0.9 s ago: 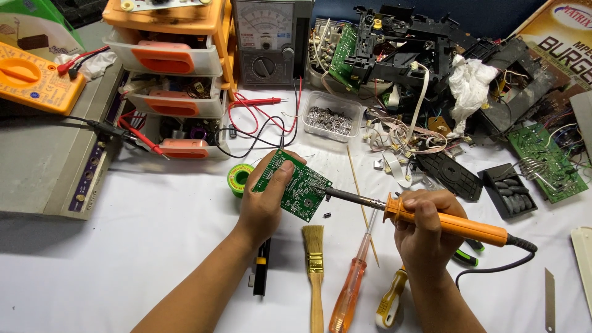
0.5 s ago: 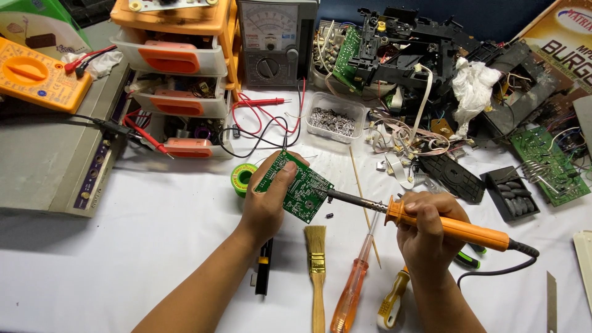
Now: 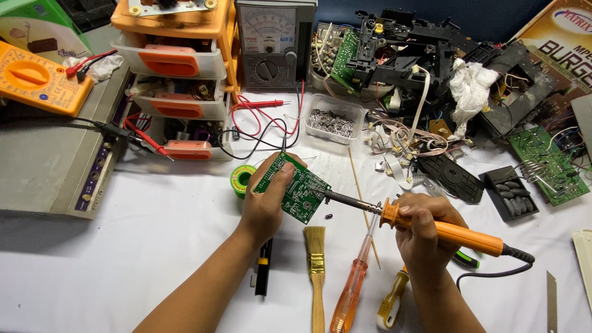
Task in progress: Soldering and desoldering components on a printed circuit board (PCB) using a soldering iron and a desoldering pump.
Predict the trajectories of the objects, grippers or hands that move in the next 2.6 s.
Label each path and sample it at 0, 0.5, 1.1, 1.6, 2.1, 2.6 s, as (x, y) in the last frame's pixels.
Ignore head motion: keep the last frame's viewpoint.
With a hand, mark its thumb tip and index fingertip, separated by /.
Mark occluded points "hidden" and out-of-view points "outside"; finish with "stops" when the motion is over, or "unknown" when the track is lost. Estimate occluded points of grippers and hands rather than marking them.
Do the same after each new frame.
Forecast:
small green circuit board: (293, 189) (295, 189) (295, 188) (294, 187) (277, 176) (240, 181)
orange-handled soldering iron: (413, 221) (415, 221) (417, 219) (420, 216) (441, 207) (457, 195)
left hand: (290, 166)/(303, 172) (291, 167)/(304, 174) (291, 167)/(302, 171) (290, 165)/(302, 164) (262, 152)/(284, 153) (232, 147)/(251, 159)
right hand: (419, 209)/(409, 216) (422, 208)/(411, 216) (425, 207)/(414, 215) (430, 205)/(418, 215) (460, 195)/(444, 206) (493, 187)/(465, 196)

